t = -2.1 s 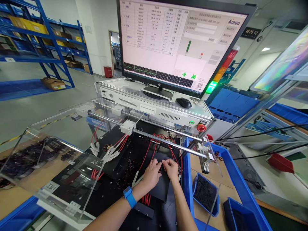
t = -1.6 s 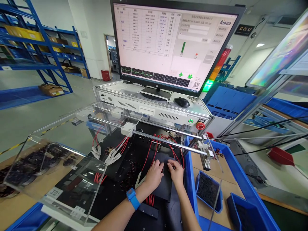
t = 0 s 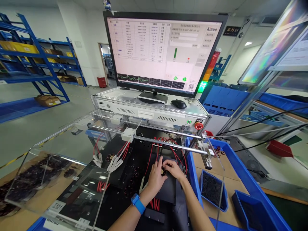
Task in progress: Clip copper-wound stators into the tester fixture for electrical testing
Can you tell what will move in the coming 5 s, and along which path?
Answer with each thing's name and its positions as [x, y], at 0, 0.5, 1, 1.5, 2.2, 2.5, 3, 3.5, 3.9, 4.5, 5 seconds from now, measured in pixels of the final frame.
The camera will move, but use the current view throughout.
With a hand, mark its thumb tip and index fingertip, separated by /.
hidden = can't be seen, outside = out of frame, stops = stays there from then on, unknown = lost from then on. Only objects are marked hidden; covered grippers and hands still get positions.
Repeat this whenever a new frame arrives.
white test clip with red leads: hidden [181, 170] [181, 170] [181, 170] [182, 166] [184, 166] [177, 184] [172, 177] [168, 177] stops
white test clip with red leads: [185, 181] [185, 181] [185, 181] [185, 181] hidden hidden hidden [175, 180] [176, 179] [176, 178] [178, 177]
white test clip with red leads: [142, 185] [142, 185] [142, 185] [142, 185] [142, 185] [142, 185] [142, 185] [142, 185] [142, 185] [146, 184] [147, 175]
left hand: [164, 177]/[161, 157] [162, 177]/[163, 164] [160, 168]/[163, 170] [161, 168]/[162, 167] [159, 168]/[159, 165] [158, 181]/[163, 180] [167, 182]/[170, 182] [167, 182]/[170, 183] [167, 181]/[169, 183] [147, 190]/[147, 181] [149, 175]/[146, 167]
right hand: [164, 165]/[162, 168] [163, 170]/[161, 171] [165, 171]/[162, 168] [166, 173]/[162, 167] [180, 168]/[180, 159] [182, 166]/[186, 159] [175, 183]/[178, 180] [173, 163]/[174, 166] [178, 164]/[179, 169] [180, 168]/[186, 165] [156, 183]/[154, 184]

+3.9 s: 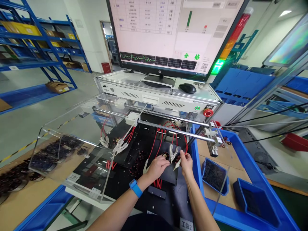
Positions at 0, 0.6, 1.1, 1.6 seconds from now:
white test clip with red leads: [146, 167] [149, 166] [150, 157] [151, 157]
left hand: [169, 164]/[171, 166] [150, 171]/[151, 163] [152, 158]/[149, 151] [152, 156]/[151, 151]
right hand: [181, 150]/[182, 155] [183, 154]/[190, 151] [158, 165]/[156, 166] [159, 163]/[157, 164]

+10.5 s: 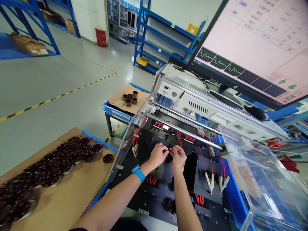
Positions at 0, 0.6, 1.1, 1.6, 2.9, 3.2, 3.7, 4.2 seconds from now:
copper-wound stator: [168, 155] [168, 156] [168, 155] [167, 153] [164, 156] [164, 155] [162, 154] [163, 158]
left hand: [167, 151]/[169, 152] [167, 151]/[169, 151] [167, 151]/[169, 150] [168, 157]/[167, 148] [162, 162]/[167, 152] [163, 162]/[164, 151] [164, 157]/[165, 151] [164, 151]/[167, 152]
right hand: [174, 147]/[176, 146] [170, 147]/[171, 147] [173, 151]/[171, 148] [173, 151]/[169, 151] [168, 151]/[167, 153] [168, 153]/[168, 154] [168, 153]/[166, 152] [168, 165]/[166, 151]

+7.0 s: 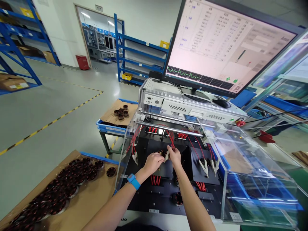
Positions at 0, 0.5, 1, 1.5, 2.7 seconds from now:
white test clip with red leads: hidden [166, 153] [164, 160] stops
white test clip with red leads: [135, 157] [135, 157] [135, 157] [135, 157] [148, 156]
left hand: [163, 160]/[165, 162] [162, 159]/[164, 161] [157, 162]/[161, 162] [153, 160]/[155, 162] [149, 151]/[144, 152]

